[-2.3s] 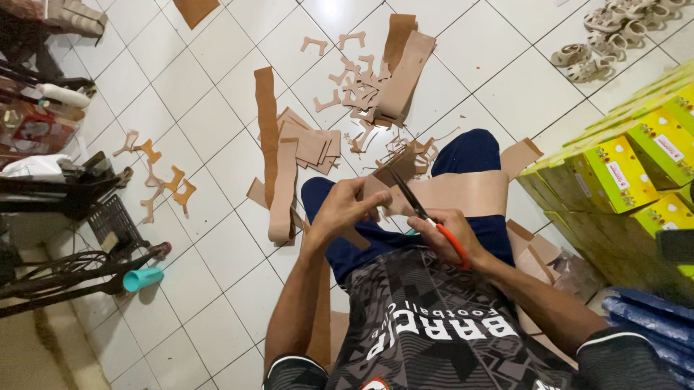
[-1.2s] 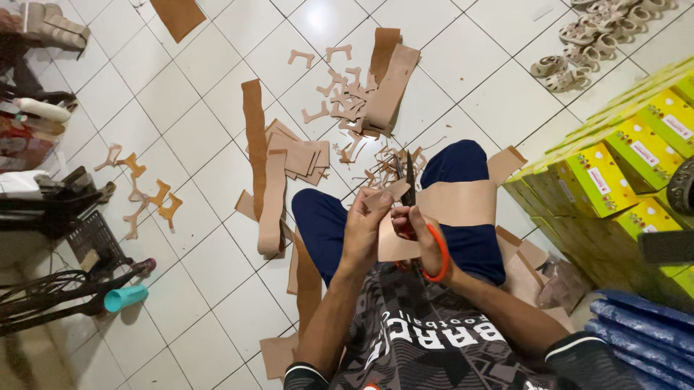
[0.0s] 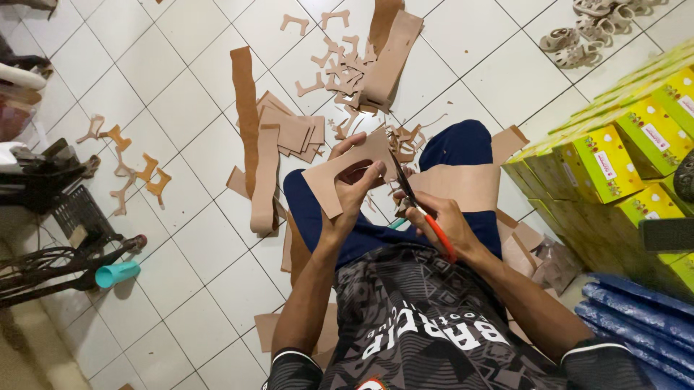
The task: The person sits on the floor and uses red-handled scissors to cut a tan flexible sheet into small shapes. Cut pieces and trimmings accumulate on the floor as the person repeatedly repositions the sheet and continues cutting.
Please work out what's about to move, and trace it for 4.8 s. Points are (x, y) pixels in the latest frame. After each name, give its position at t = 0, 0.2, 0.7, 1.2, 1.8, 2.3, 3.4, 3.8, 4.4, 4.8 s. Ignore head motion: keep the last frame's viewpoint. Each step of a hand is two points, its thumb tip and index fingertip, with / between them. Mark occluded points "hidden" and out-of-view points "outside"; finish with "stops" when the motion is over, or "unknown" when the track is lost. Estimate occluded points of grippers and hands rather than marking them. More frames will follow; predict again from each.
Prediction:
tan U-shaped cutout: (342, 168) (342, 171) (345, 177) (371, 189) (376, 196) (372, 191) (363, 145) (374, 141) (380, 152) (382, 160)
left hand: (378, 165)/(363, 135) (382, 168)/(366, 137) (380, 165)/(374, 149) (396, 178)/(388, 168) (400, 184)/(394, 174) (395, 189)/(390, 171) (388, 185)/(376, 166) (380, 177)/(378, 157) (389, 182)/(387, 167) (383, 172)/(373, 151)
right hand: (405, 209)/(398, 198) (404, 209)/(396, 202) (407, 214)/(405, 218) (414, 210)/(400, 210) (408, 205)/(405, 209) (416, 211)/(404, 213) (406, 214)/(399, 217) (405, 221)/(404, 227) (409, 215)/(401, 222) (407, 219)/(399, 221)

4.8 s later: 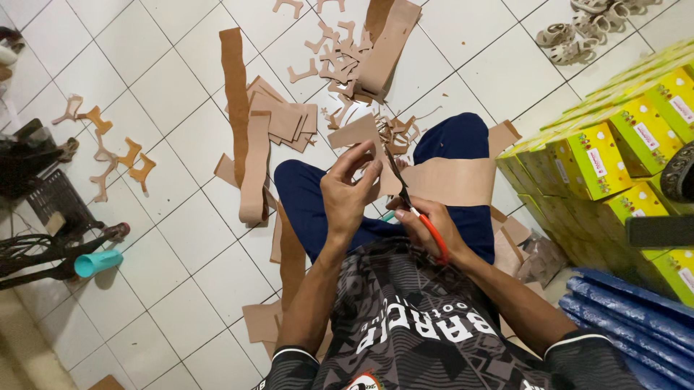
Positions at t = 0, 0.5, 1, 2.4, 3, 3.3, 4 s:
red-handled scissors: (411, 206) (418, 206) (419, 210) (415, 196) (405, 194) (399, 188) (406, 199)
tan U-shaped cutout: (378, 152) (389, 165) (393, 191) (392, 187) (366, 190) (354, 197) (341, 183)
left hand: (380, 164)/(370, 142) (393, 177)/(382, 150) (379, 161)/(363, 134) (390, 176)/(370, 143) (388, 180)/(362, 159) (379, 170)/(367, 146) (370, 174)/(365, 153)
right hand: (402, 212)/(394, 214) (406, 210)/(397, 219) (405, 213)/(406, 226) (405, 202)/(404, 214) (394, 197)/(395, 211) (388, 188)/(387, 197) (394, 202)/(390, 207)

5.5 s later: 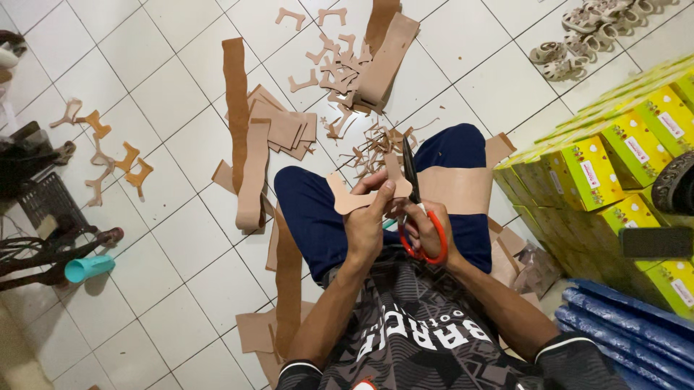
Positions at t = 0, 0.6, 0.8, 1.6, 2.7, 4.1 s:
red-handled scissors: (419, 204) (436, 222) (461, 226) (431, 209) (390, 223) (465, 160)
long wide tan sheet strip: (455, 190) (455, 190) (447, 189) (422, 174) (427, 168) (449, 179)
left hand: (389, 181)/(389, 169) (364, 138)/(359, 136) (404, 179)/(401, 190) (314, 161)/(334, 157) (360, 189)/(349, 171) (404, 193)/(403, 183)
right hand: (408, 203)/(396, 217) (430, 223)/(418, 234) (455, 222)/(439, 233) (420, 208)/(415, 212) (381, 225)/(373, 223) (444, 167)/(451, 157)

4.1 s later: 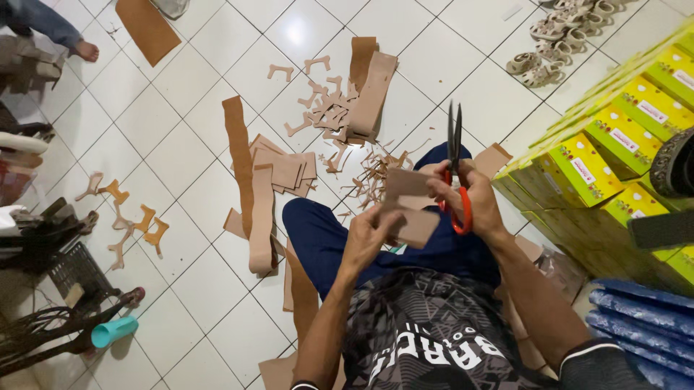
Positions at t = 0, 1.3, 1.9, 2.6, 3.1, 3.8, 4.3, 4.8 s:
red-handled scissors: (454, 175) (439, 250) (495, 182) (494, 205) (490, 217) (431, 254) (419, 247) (418, 244)
long wide tan sheet strip: (428, 195) (458, 186) (458, 192) (455, 207) (451, 215) (486, 225) (468, 213) (449, 208)
left hand: (402, 214)/(400, 205) (378, 178)/(367, 162) (411, 219)/(415, 223) (404, 226)/(395, 226) (398, 179)/(395, 160) (397, 174)/(393, 146) (391, 194)/(391, 169) (389, 197)/(389, 172)
right hand: (435, 184)/(440, 174) (426, 253)/(428, 259) (474, 188)/(497, 175) (476, 206)/(499, 198) (472, 221)/(493, 210) (432, 255)/(415, 256) (416, 245)/(400, 242) (413, 245)/(400, 245)

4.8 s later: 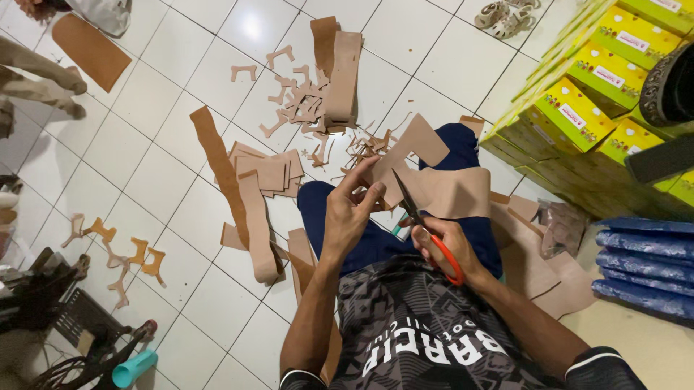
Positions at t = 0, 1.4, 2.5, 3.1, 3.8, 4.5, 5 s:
left hand: (383, 185)/(378, 158) (374, 185)/(375, 170) (365, 196)/(363, 182) (385, 194)/(384, 182) (397, 202)/(398, 190) (392, 194)/(386, 173) (396, 201)/(388, 179)
right hand: (416, 228)/(403, 229) (410, 235)/(408, 231) (400, 237)/(398, 228) (413, 236)/(425, 249) (426, 232)/(419, 245) (417, 237)/(420, 252) (418, 238)/(413, 245)

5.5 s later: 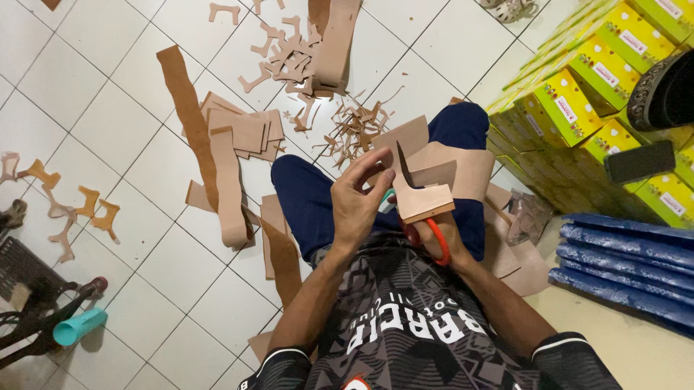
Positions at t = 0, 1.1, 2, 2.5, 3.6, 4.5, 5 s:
tan U-shaped cutout with brown edge: hidden hidden (434, 185) (427, 181) (365, 214) (356, 211) (350, 208)
left hand: (392, 173)/(386, 149) (387, 175)/(386, 160) (398, 180)/(393, 163) (395, 166)/(396, 170) (358, 167)/(352, 166) (366, 169)/(363, 164) (374, 174)/(372, 168)
right hand: (405, 210)/(395, 202) (403, 215)/(391, 211) (410, 208)/(407, 225) (401, 209)/(404, 226) (408, 219)/(396, 217) (400, 213)/(403, 228) (399, 215)/(390, 212)

